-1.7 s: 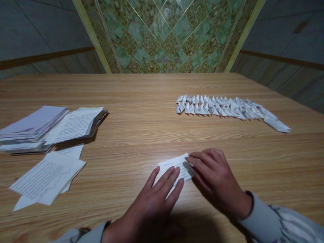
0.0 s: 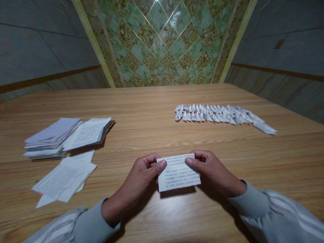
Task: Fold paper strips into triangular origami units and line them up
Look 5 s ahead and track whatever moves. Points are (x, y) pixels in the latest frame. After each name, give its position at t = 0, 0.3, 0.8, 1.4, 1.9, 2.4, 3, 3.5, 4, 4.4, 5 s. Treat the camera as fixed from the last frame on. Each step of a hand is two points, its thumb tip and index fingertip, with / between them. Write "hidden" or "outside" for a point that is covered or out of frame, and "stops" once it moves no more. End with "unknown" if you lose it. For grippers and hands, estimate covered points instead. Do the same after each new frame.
folded printed white paper: (178, 172) (182, 166) (185, 183) (181, 180) (180, 182) (180, 182) (181, 180) (175, 179) (180, 175) (181, 171) (179, 170)
left hand: (169, 162)/(167, 169) (168, 169)/(169, 172) (178, 209)/(184, 190) (176, 221)/(183, 198) (177, 220)/(181, 201) (181, 241)/(185, 195) (180, 238)/(186, 194) (177, 227)/(183, 192) (162, 187)/(168, 187) (178, 180)/(179, 179) (178, 182)/(177, 184)
right hand: (185, 161)/(185, 167) (190, 160)/(190, 165) (193, 186)/(195, 191) (184, 177)/(191, 177) (182, 177)/(190, 174) (182, 177)/(188, 173) (189, 176)/(188, 152) (193, 167)/(188, 158) (179, 186)/(179, 175) (188, 172)/(179, 160) (190, 178)/(185, 181)

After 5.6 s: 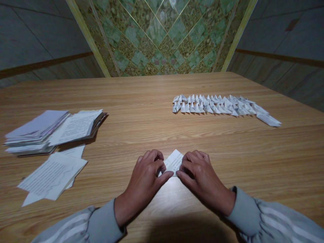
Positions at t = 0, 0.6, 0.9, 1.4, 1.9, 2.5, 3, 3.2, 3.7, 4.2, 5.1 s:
folded printed white paper: (175, 163) (174, 163) (174, 163) (175, 161) (173, 173) stops
left hand: (170, 172)/(164, 174) (170, 172)/(163, 172) (168, 171)/(168, 167) (176, 176)/(175, 176) (170, 188)/(171, 186) (169, 209)/(175, 186) (166, 212)/(176, 189) (169, 217)/(175, 188) (173, 218)/(178, 185) (173, 221)/(178, 184) (170, 218)/(180, 185)
right hand: (177, 173)/(182, 176) (177, 171)/(181, 172) (179, 174)/(182, 172) (178, 174)/(181, 171) (181, 186)/(180, 184) (176, 175)/(179, 171) (176, 170)/(180, 169) (176, 169)/(180, 168) (175, 170)/(179, 168) (181, 162)/(182, 162) (188, 165)/(185, 166)

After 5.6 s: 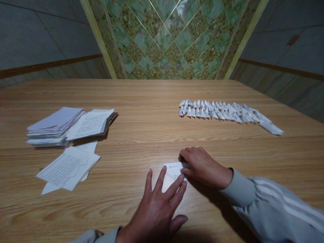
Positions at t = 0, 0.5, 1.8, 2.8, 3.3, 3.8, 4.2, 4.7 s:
left hand: (177, 215)/(187, 184) (177, 215)/(187, 185) (178, 213)/(187, 184) (182, 212)/(188, 185) (188, 219)/(188, 184) (173, 172)/(175, 164) (175, 170)/(177, 169) (176, 176)/(179, 172)
right hand: (184, 170)/(183, 163) (183, 167)/(181, 163) (182, 163)/(186, 169) (183, 168)/(184, 168) (181, 170)/(181, 166) (181, 170)/(181, 167) (184, 169)/(185, 168) (186, 170)/(190, 176)

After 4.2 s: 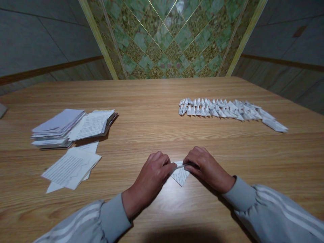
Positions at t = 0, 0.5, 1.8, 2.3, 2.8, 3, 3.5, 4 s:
folded printed white paper: (180, 173) (180, 172) (175, 172) (179, 172) (179, 173) (180, 173) (181, 162) (178, 163)
left hand: (174, 169)/(176, 168) (176, 175)/(178, 171) (164, 178)/(169, 172) (168, 169)/(173, 165) (171, 173)/(170, 169) (171, 174)/(174, 166) (175, 167)/(179, 166) (173, 172)/(172, 174)
right hand: (184, 168)/(185, 167) (186, 169)/(190, 174) (187, 177)/(182, 177) (188, 175)/(189, 178) (184, 173)/(182, 164) (184, 172)/(180, 162) (185, 163)/(187, 167) (182, 169)/(184, 171)

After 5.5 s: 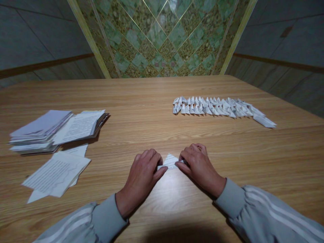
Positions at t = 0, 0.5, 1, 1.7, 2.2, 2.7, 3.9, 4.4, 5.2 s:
folded printed white paper: (170, 162) (173, 162) (170, 163) (172, 158) (173, 161) (174, 166) (174, 155) (176, 159) (172, 164)
left hand: (164, 167)/(161, 167) (169, 175)/(175, 169) (157, 177)/(162, 173) (168, 165)/(168, 163) (172, 163)/(171, 164) (168, 160)/(168, 165) (159, 143)/(161, 138) (168, 155)/(168, 160) (176, 162)/(172, 166)
right hand: (177, 163)/(182, 163) (179, 162)/(183, 161) (179, 161)/(181, 160) (174, 165)/(178, 164) (173, 161)/(176, 162) (179, 162)/(180, 169) (180, 156)/(183, 161) (179, 160)/(180, 163) (170, 173)/(172, 165)

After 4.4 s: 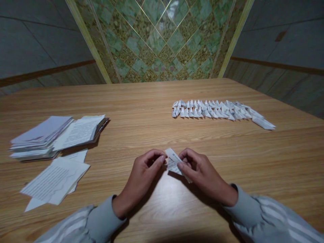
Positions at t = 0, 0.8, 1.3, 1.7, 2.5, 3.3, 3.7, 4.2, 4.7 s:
folded printed white paper: (175, 163) (171, 169) (174, 169) (172, 169) (167, 168) (174, 172) stops
left hand: (167, 159)/(168, 164) (175, 167)/(171, 171) (173, 169)/(168, 164) (172, 174)/(173, 156) (164, 165)/(164, 166) (167, 164)/(171, 162) (171, 165)/(171, 170) stops
right hand: (179, 164)/(180, 167) (170, 178)/(172, 170) (178, 168)/(175, 158) (178, 172)/(170, 164) (178, 174)/(168, 162) (175, 163)/(177, 167) (176, 162)/(176, 166) (176, 161)/(178, 167) (178, 162)/(180, 168)

